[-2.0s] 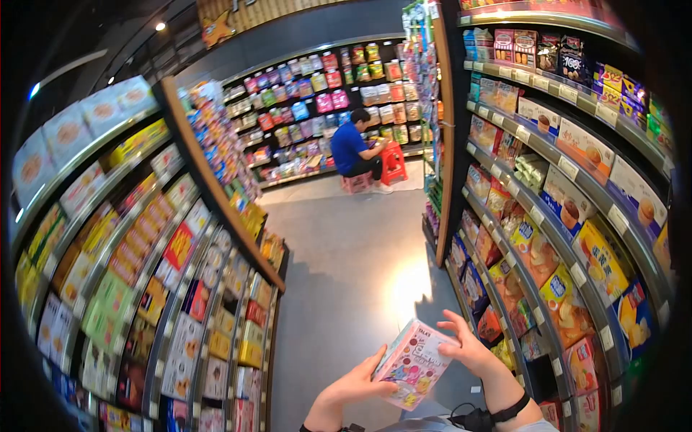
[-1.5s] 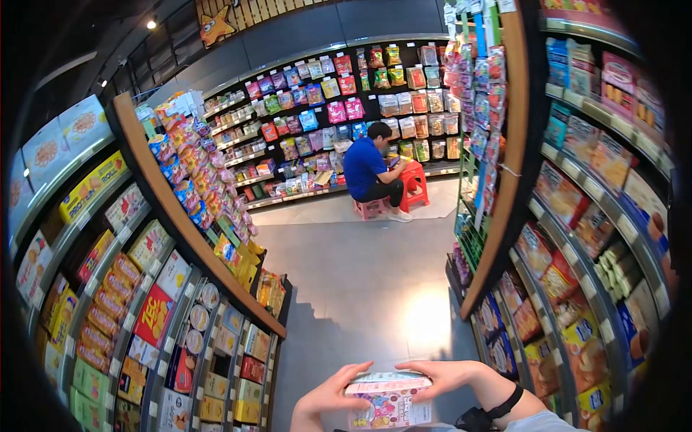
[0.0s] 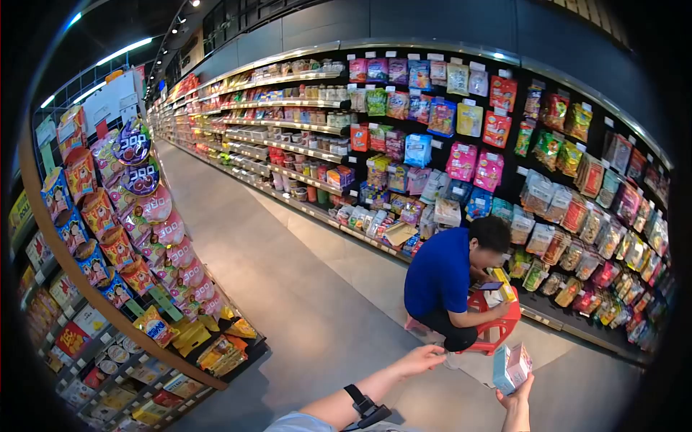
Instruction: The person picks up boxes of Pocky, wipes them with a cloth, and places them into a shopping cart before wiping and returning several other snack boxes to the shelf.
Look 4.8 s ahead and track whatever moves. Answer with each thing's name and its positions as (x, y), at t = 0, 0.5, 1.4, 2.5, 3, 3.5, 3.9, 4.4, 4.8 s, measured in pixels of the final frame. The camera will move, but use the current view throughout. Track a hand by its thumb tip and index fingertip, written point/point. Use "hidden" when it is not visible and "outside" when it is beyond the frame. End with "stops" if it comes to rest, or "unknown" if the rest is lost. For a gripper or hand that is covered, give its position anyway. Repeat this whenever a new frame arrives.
pink and blue cartoon snack boxes: (512, 367) (512, 316) (491, 284) hidden hidden hidden hidden hidden hidden
left hand: (445, 357)/(443, 352) (386, 318)/(380, 320) (378, 380)/(366, 388) unknown
right hand: (534, 370)/(515, 369) (527, 310)/(512, 313) (498, 281)/(490, 287) (225, 360)/(231, 363) unknown

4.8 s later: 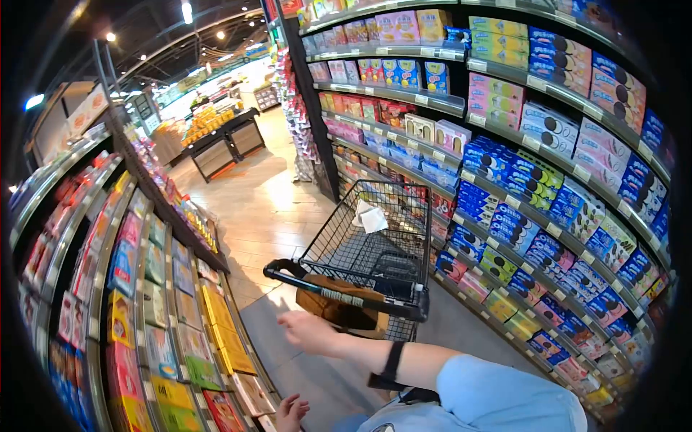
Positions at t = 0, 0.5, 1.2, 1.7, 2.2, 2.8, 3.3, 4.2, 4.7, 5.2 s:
two strawberry Pocky boxes: hidden hidden (322, 71) (322, 71) (322, 71) (322, 71) (322, 71) (305, 79) (318, 88) (317, 88)
left hand: (297, 402)/(298, 396) (202, 309)/(206, 310) (217, 200)/(220, 202) (265, 154)/(269, 156) (299, 117)/(302, 118) (304, 86)/(306, 85) (307, 83)/(308, 79) (303, 85)/(304, 77) (306, 90)/(317, 91) (306, 90)/(314, 90)
right hand: (289, 330)/(283, 323) (190, 264)/(190, 261) (235, 172)/(237, 171) (288, 136)/(291, 137) (314, 105)/(317, 105) (318, 81)/(319, 80) (316, 75)/(322, 66) (306, 81)/(306, 73) (314, 84)/(323, 82) (312, 88)/(320, 87)

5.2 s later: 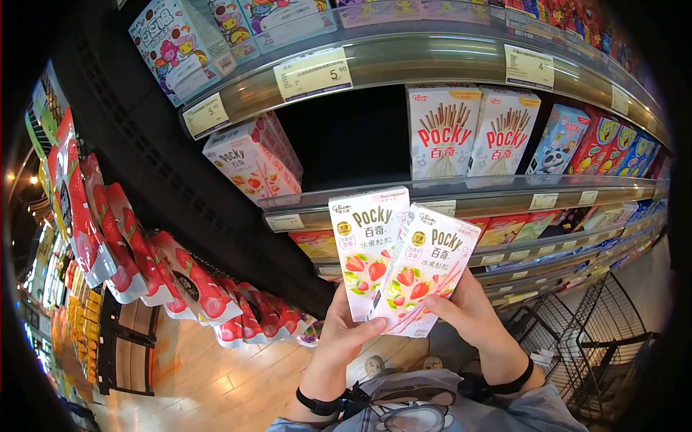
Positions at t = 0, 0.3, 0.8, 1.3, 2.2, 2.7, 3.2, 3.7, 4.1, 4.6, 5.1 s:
two strawberry Pocky boxes: (400, 265) (398, 270) (389, 277) (384, 282) (392, 285) (389, 280) (384, 273) (373, 287) (370, 293) (371, 293) (365, 288)
left hand: (385, 321)/(368, 270) (352, 302)/(361, 277) (366, 332)/(363, 289) (375, 344)/(356, 286) (359, 322)/(346, 280) (357, 318)/(346, 278) (350, 311)/(328, 267) (365, 337)/(334, 275) (350, 319)/(331, 278) (348, 312)/(331, 277) (333, 325)/(325, 288)
right hand: (427, 299)/(432, 257) (425, 297)/(427, 260) (407, 301)/(411, 266) (399, 318)/(409, 278) (438, 265)/(418, 253) (438, 250)/(415, 244) (421, 267)/(421, 232) (385, 298)/(399, 249) (394, 276)/(365, 282) (392, 272)/(365, 282) (377, 284)/(376, 264)

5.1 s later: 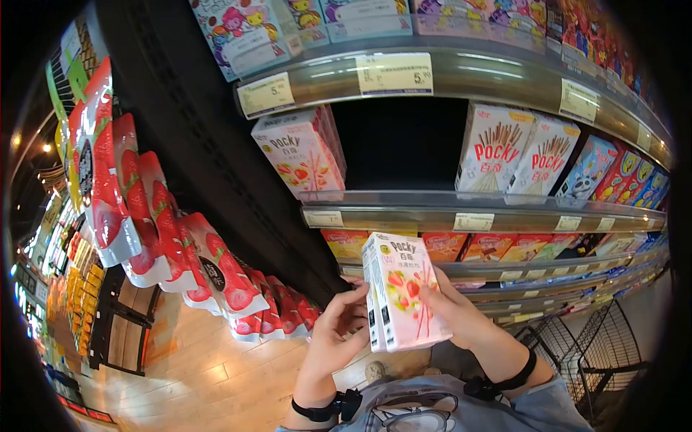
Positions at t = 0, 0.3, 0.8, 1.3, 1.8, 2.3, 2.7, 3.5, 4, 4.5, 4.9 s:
two strawberry Pocky boxes: (403, 292) (350, 295) (301, 328) (371, 144) (375, 147) (260, 332) (264, 349) (398, 341) (610, 360) (617, 356) (615, 364)
three strawberry Pocky boxes: (298, 151) (298, 151) (298, 151) (298, 151) (298, 151) (298, 151) (305, 156) (477, 323) (615, 375) (604, 360) (586, 360)
left hand: (368, 326)/(365, 289) (361, 343)/(340, 286) (325, 338)/(298, 285) (330, 317)/(316, 266) (320, 319)/(309, 276) (317, 327)/(283, 282) (297, 347)/(282, 315) (386, 342)/(387, 324) (586, 364)/(586, 354) (606, 350)/(596, 346) (585, 375)/(575, 375)
right hand: (420, 289)/(414, 269) (381, 329)/(401, 256) (351, 328)/(333, 280) (400, 184)/(417, 129) (394, 169)/(411, 125) (339, 332)/(298, 279) (303, 171)/(346, 95) (491, 361)/(534, 311) (624, 377)/(630, 380) (622, 367)/(612, 373) (606, 382)/(604, 384)

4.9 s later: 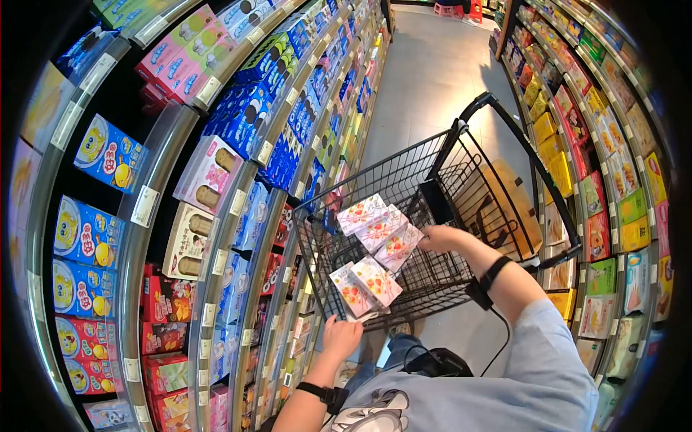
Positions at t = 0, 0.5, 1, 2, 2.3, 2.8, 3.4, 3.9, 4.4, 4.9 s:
white cloth: (365, 315) (365, 315) (350, 343) (342, 344) (344, 345) (310, 342) (285, 376) (271, 375) (267, 379) (271, 373)
left hand: (360, 324)/(355, 332) (356, 350)/(357, 353) (354, 357)/(357, 358) (350, 359)/(354, 360) (350, 357)/(353, 358) (304, 369)/(296, 347) (282, 387)/(279, 375) (271, 391)/(260, 385) (251, 394)/(241, 387) (276, 391)/(274, 373)
right hand: (421, 247)/(427, 238) (419, 232)/(424, 222) (356, 337)/(350, 336) (347, 346)/(345, 343) (351, 349)/(345, 345) (309, 326)/(299, 317) (292, 376)/(292, 367) (282, 373)/(292, 363) (272, 371)/(270, 355) (253, 350)/(247, 346)

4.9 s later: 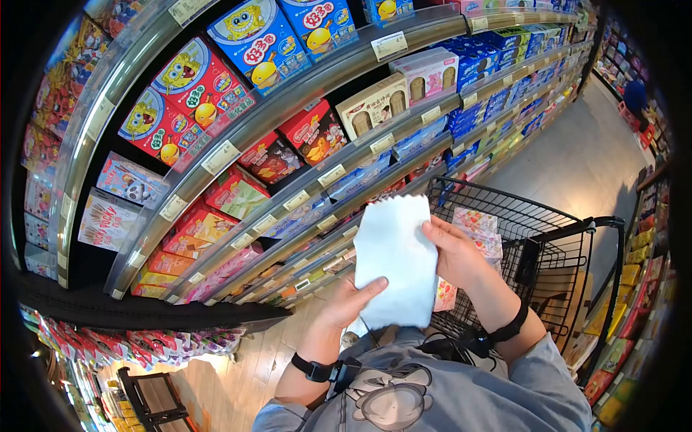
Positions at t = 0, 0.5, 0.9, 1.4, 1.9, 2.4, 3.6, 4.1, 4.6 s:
white cloth: (396, 261) (376, 279) (373, 272) (376, 275) (295, 280) (202, 298) (132, 338) (345, 356) (473, 291)
white Pocky boxes with red lettering: (110, 221) (110, 221) (110, 221) (110, 221) (110, 221) (110, 221) (141, 311) (336, 295) (468, 252)
left hand: (385, 282)/(388, 265) (356, 278)/(358, 270) (355, 276)/(347, 269) (362, 293)/(355, 281) (292, 321)/(288, 291) (105, 262)/(84, 258) (135, 314)/(130, 292) (317, 301)/(331, 287) (385, 277)/(388, 263)
right hand: (427, 227)/(406, 221) (398, 271)/(401, 271) (401, 270)/(400, 244) (399, 268)/(400, 257) (320, 282)/(318, 268) (188, 275)/(187, 269) (132, 319)/(114, 300) (329, 310)/(347, 292) (473, 256)/(473, 246)

